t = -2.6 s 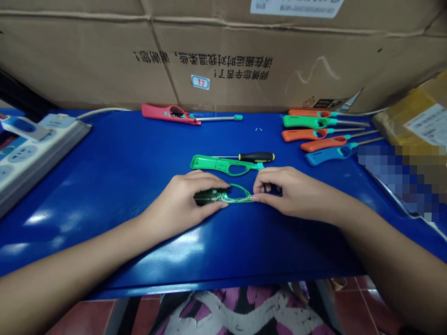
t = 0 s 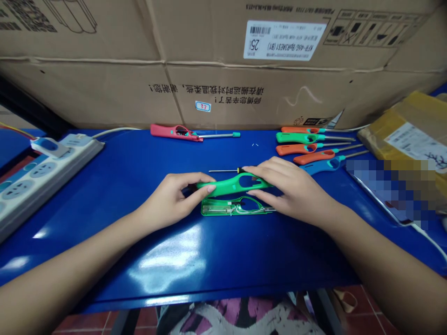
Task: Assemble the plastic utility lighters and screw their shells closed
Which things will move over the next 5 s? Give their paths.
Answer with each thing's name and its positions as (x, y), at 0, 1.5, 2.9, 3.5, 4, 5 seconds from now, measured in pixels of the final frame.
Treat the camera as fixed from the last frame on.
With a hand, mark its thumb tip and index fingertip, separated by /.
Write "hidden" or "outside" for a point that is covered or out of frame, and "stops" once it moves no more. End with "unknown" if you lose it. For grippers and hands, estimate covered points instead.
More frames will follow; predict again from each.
green lighter body with metal nozzle: (236, 207) (234, 211) (231, 204) (234, 199) (236, 192) (235, 200)
green lighter shell half: (232, 185) (231, 208) (228, 202) (231, 198) (233, 192) (232, 200)
teal nozzle collar: hidden hidden (305, 194) hidden hidden (315, 201)
left hand: (216, 188)/(217, 187) (221, 220)/(224, 203) (221, 210)/(227, 202) (223, 207)/(229, 197) (216, 201)/(222, 190) (224, 208)/(229, 196)
right hand: (252, 192)/(242, 171) (249, 216)/(241, 198) (242, 207)/(235, 200) (249, 203)/(246, 198) (259, 194)/(263, 193) (244, 207)/(237, 200)

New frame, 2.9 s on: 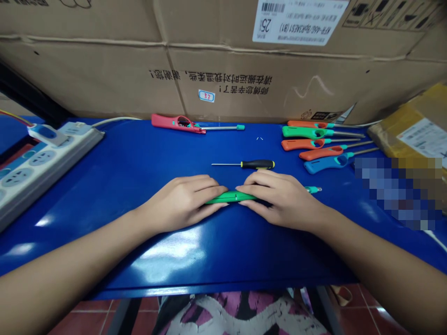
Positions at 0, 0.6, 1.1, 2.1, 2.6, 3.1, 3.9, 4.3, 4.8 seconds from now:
green lighter body with metal nozzle: (234, 198) (237, 193) (239, 186) (238, 194) (236, 187) (236, 182) (236, 183) (239, 190) (244, 197)
green lighter shell half: (231, 196) (234, 192) (236, 186) (235, 194) (233, 186) (233, 180) (233, 183) (236, 189) (241, 196)
teal nozzle collar: (312, 190) hidden hidden (323, 197) hidden hidden hidden hidden hidden
left hand: (224, 204)/(230, 196) (225, 201)/(232, 191) (219, 194)/(225, 183) (226, 202)/(232, 190) (217, 190)/(223, 180) (216, 182)/(217, 175) (224, 192)/(227, 181) (224, 184)/(224, 190) (223, 190)/(226, 191)
right hand: (245, 202)/(237, 194) (252, 198)/(249, 193) (263, 189)/(267, 188) (247, 202)/(240, 194) (263, 194)/(260, 193) (262, 189)/(271, 191) (255, 189)/(249, 184) (260, 191)/(266, 199) (265, 177)/(264, 177)

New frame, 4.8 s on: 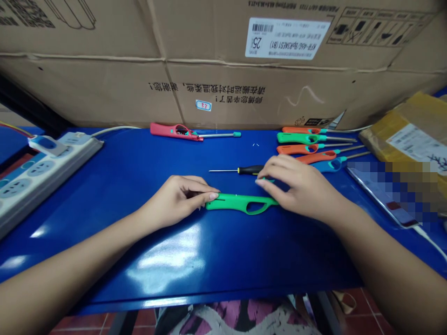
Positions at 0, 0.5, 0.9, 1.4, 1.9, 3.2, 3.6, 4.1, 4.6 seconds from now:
black and yellow screwdriver: (246, 170) (246, 170) (254, 161) (289, 142) (291, 147) (261, 176) (240, 181) (232, 177) (230, 181)
left hand: (220, 197)/(224, 197) (220, 206)/(230, 197) (217, 208)/(228, 197) (219, 208)/(228, 197) (226, 209)/(232, 193) (218, 198)/(220, 197) (218, 201)/(219, 203) (224, 212)/(227, 195) (225, 215)/(227, 198)
right hand: (261, 183)/(260, 183) (258, 176)/(256, 170) (265, 164)/(266, 161) (291, 142)/(290, 140) (313, 128)/(306, 137) (279, 161)/(275, 162) (252, 173)/(246, 166) (239, 153)/(242, 165) (237, 161)/(240, 172)

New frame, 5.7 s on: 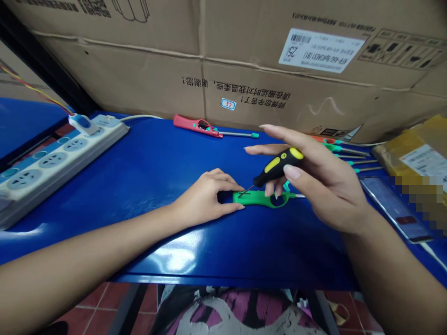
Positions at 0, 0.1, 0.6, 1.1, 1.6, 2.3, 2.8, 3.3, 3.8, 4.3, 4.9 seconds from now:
right hand: (277, 172)/(264, 132) (271, 175)/(263, 137) (268, 175)/(268, 143) (273, 176)/(264, 134) (266, 179)/(263, 147) (268, 182)/(264, 152) (273, 178)/(262, 142) (269, 181)/(266, 152) (262, 185)/(260, 158) (277, 177)/(255, 148) (264, 183)/(259, 153)

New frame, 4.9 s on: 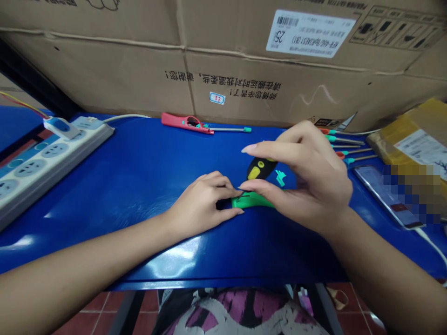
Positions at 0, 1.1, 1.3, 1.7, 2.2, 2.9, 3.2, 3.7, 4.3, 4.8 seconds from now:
green lighter body with metal nozzle: (260, 201) (258, 202) (261, 199) (261, 199) (259, 200) (248, 202) (236, 203) (239, 183) (234, 188) (240, 191)
green lighter shell half: (257, 200) (255, 201) (258, 199) (259, 199) (257, 200) (245, 201) (233, 201) (236, 183) (231, 188) (237, 190)
black and yellow screwdriver: (256, 172) (258, 176) (253, 179) (253, 173) (245, 180) (351, 119) (279, 150) (264, 161) stops
teal nozzle collar: hidden hidden hidden hidden hidden (322, 197) (314, 202) (303, 196) (292, 189) (284, 190)
left hand: (243, 210)/(243, 198) (243, 210)/(245, 198) (243, 211)/(244, 199) (244, 211)/(244, 199) (243, 210)/(241, 201) (222, 209)/(228, 195) (231, 216)/(234, 191) (225, 186)/(226, 189) (232, 192)/(223, 202) (235, 194)/(230, 205)
right hand: (251, 181)/(243, 149) (253, 184)/(241, 158) (262, 185)/(229, 163) (261, 181)/(230, 149) (259, 182)/(230, 161) (365, 122)/(437, 41) (289, 150)/(285, 140) (294, 177)/(288, 171) (290, 192)/(291, 201) (281, 195)/(274, 200)

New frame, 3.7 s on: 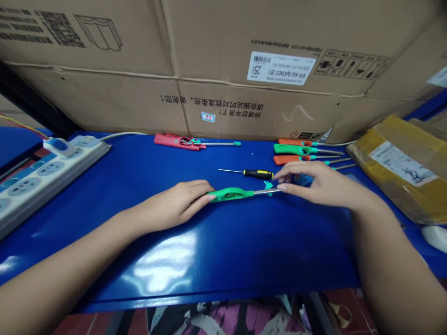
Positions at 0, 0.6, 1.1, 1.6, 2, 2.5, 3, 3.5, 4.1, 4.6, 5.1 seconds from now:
green lighter body with metal nozzle: (228, 195) (224, 199) (228, 202) (228, 196) (227, 196) (227, 200) (222, 211) (223, 213) (221, 209) stops
green lighter shell half: (225, 195) (221, 199) (226, 202) (225, 196) (224, 196) (225, 200) (220, 211) (221, 213) (218, 210) stops
teal nozzle collar: (287, 204) (277, 198) (269, 200) (267, 193) (260, 194) hidden hidden hidden (255, 204) stops
left hand: (214, 198)/(216, 200) (221, 203)/(214, 213) (223, 206)/(219, 217) (218, 206)/(225, 194) (219, 206)/(224, 195) (221, 209)/(224, 199) (225, 216)/(223, 213) (228, 219)/(221, 217) (220, 216)/(214, 217) (228, 220)/(224, 217) (232, 220)/(230, 216)
right hand: (277, 187)/(273, 181) (275, 202)/(277, 210) (265, 205)/(261, 210) (265, 197)/(258, 196) (258, 200)/(250, 194) (254, 199)/(257, 201) (238, 214)/(238, 206) (236, 215)/(237, 210) (249, 211)/(246, 195) (269, 205)/(258, 204) (266, 217)/(261, 213)

